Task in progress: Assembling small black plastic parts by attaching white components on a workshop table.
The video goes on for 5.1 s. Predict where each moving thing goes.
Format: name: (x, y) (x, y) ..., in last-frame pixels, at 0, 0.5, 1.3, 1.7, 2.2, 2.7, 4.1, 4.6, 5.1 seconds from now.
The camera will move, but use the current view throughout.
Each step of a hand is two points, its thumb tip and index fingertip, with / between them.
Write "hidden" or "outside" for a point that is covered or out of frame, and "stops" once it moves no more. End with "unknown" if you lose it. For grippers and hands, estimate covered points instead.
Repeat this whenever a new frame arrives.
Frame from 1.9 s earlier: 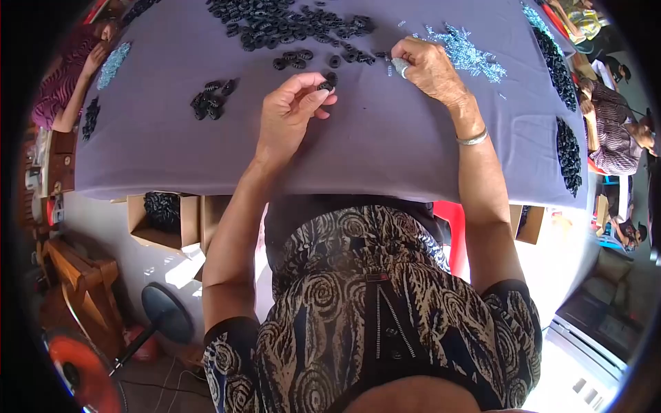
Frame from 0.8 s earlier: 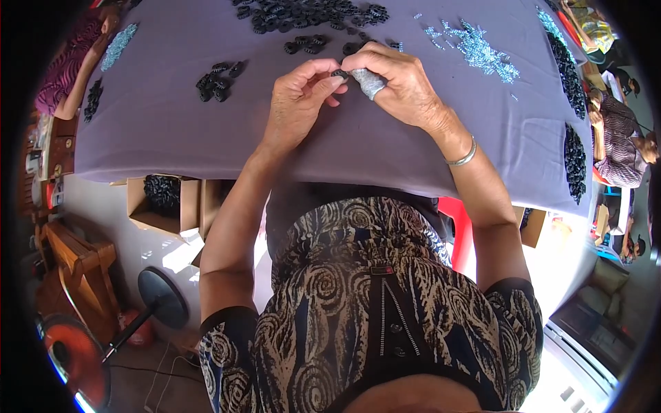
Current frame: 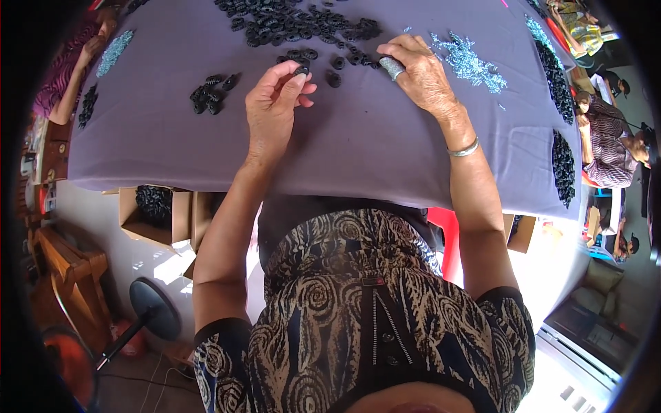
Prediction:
black plastic ring: (302, 70) (315, 77) (323, 81) (324, 81) (320, 78) (323, 81) (331, 77) (334, 82) hidden
small black plastic plunger: hidden hidden (350, 72) (338, 70) (332, 66) (330, 76) hidden hidden hidden
left hand: (299, 76)/(301, 65) (312, 82)/(313, 69) (321, 86)/(324, 74) (322, 86)/(326, 75) (317, 83)/(322, 71) (320, 86)/(324, 75) (327, 88)/(330, 73) (338, 90)/(340, 77) (255, 81)/(256, 68)
right hand: (391, 64)/(383, 52) (380, 67)/(378, 63) (358, 74)/(351, 64) (349, 68)/(341, 62) (343, 62)/(333, 57) (337, 70)/(330, 68) (339, 60)/(334, 92) (346, 68)/(341, 90) (353, 52)/(361, 68)

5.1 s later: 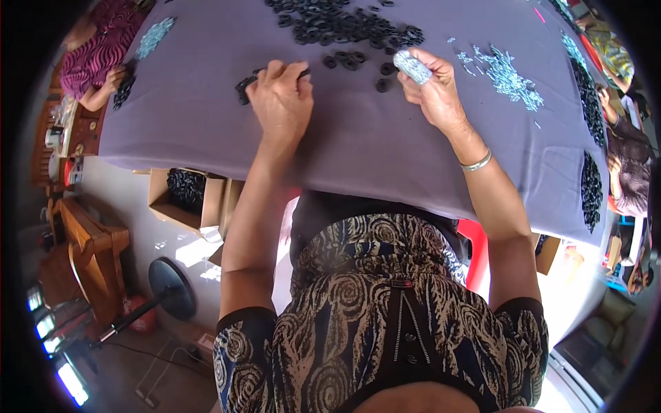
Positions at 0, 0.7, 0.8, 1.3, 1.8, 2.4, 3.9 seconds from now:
black plastic ring: (382, 85) (382, 85) (382, 85) (382, 85) (382, 85) hidden (358, 82)
left hand: (303, 77)/(304, 64) (323, 82)/(320, 67) (334, 85)/(332, 72) (353, 96)/(354, 83) (352, 95)/(353, 81) (351, 94)/(354, 80) (358, 86)/(365, 77)
right hand: (402, 59)/(408, 76) (423, 65)/(414, 54) (421, 71)/(413, 57) (416, 70)/(416, 62) (426, 62)/(420, 52) (397, 85)/(387, 72) (409, 72)/(403, 61)

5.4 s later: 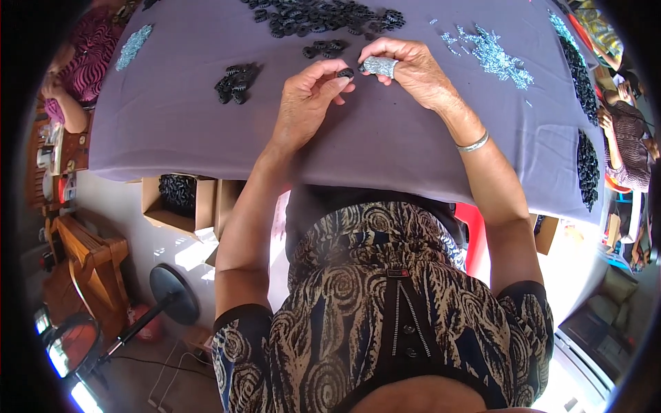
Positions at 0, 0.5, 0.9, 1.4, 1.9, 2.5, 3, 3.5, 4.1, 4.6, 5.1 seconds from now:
black plastic ring: (346, 73) (344, 75) (334, 68) (332, 72) (334, 71) (340, 72) (341, 72) (336, 68) (338, 70) (338, 71) (343, 73)
small black plastic plunger: (362, 68) (356, 67) (360, 70) (365, 73) (365, 73) (365, 73) (365, 73) (365, 73) (365, 64) (365, 57) (349, 67)
right hand: (372, 63)/(359, 60) (371, 65)/(356, 61) (375, 71)/(371, 68) (433, 43)/(427, 38) (433, 55)/(421, 49) (362, 60)/(361, 54) (354, 72)/(350, 59) (387, 47)/(374, 33) (373, 79)/(367, 70) (382, 61)/(364, 45) (362, 64)/(351, 50)

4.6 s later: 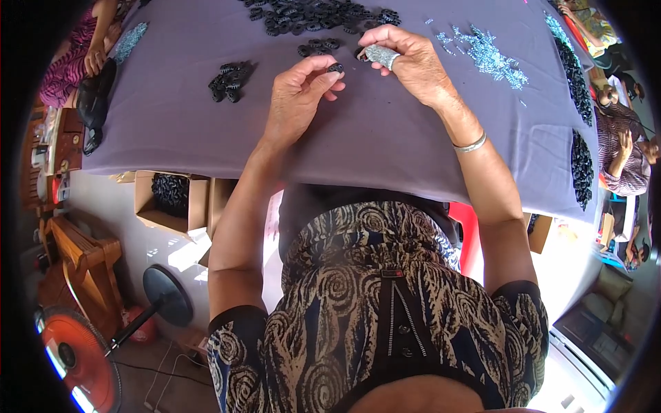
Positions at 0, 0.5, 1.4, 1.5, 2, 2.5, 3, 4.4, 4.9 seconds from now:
black plastic ring: (336, 69) (340, 72) (342, 75) (342, 77) (342, 78) (353, 76) (351, 74) (349, 71) (353, 76)
small black plastic plunger: (362, 56) (346, 65) hidden hidden hidden hidden hidden hidden hidden
left hand: (336, 74)/(339, 62) (340, 77)/(343, 64) (343, 82)/(346, 70) (343, 83)/(345, 70) (347, 85)/(348, 74) (355, 83)/(357, 72) (351, 81)/(355, 68) (348, 79)/(349, 65) (359, 85)/(360, 65)
right hand: (380, 60)/(362, 44) (360, 63)/(349, 49) (357, 69)/(349, 57) (357, 71)/(351, 60) (352, 70)/(353, 60) (368, 69)/(355, 55) (362, 67)/(354, 56) (378, 43)/(365, 57) (365, 63)/(375, 83)

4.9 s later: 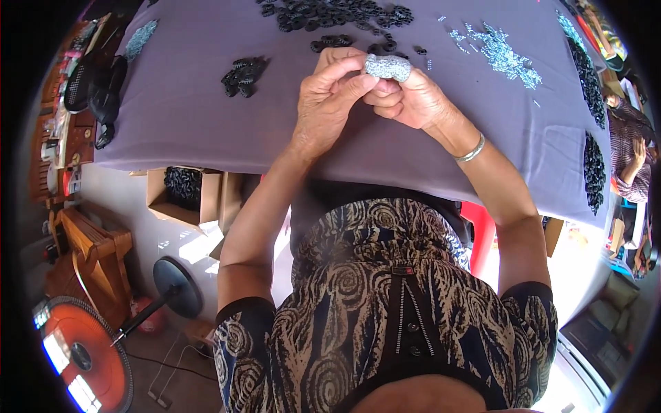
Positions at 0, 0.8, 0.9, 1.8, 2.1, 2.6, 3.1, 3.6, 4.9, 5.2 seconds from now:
black plastic ring: hidden hidden hidden hidden hidden hidden hidden hidden (363, 58) (352, 68)
left hand: (372, 81)/(373, 62) (267, 66)/(266, 55) (260, 71)/(259, 60) (304, 67)/(302, 56) (310, 60)/(303, 55) (321, 55)/(316, 80) (348, 69)/(348, 67) (345, 71)/(351, 68) (351, 68)/(355, 54) (341, 67)/(347, 55)
right hand: (378, 60)/(389, 80) (433, 23)/(439, 23) (443, 30)/(443, 25) (433, 54)/(426, 47) (433, 53)/(426, 47) (400, 54)/(387, 40) (398, 55)/(394, 48) (412, 47)/(400, 33) (370, 68)/(370, 49) (358, 75)/(357, 57)

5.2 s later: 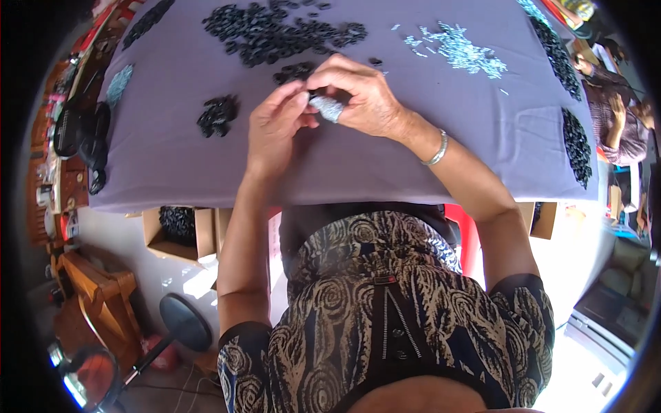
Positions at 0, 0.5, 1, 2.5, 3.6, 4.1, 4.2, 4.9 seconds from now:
black plastic ring: (311, 96) (312, 101) (324, 104) (322, 102) (316, 91) (337, 104) (338, 104) (344, 110)
small silvery spring: hidden (382, 76) (382, 76) (373, 74) (352, 74) (334, 88) (336, 89) (341, 90)
left hand: (301, 96)/(306, 83) (305, 102)/(311, 91) (321, 108)/(325, 97) (321, 107)/(325, 96) (317, 99)/(320, 85) (340, 112)/(338, 97) (338, 111)/(337, 95) (342, 116)/(345, 100)
right hand: (317, 101)/(311, 85) (395, 40)/(389, 32) (411, 48)/(401, 43) (397, 79)/(374, 68) (366, 74)/(356, 64) (348, 92)/(340, 79) (350, 88)/(342, 75) (355, 85)/(347, 91)

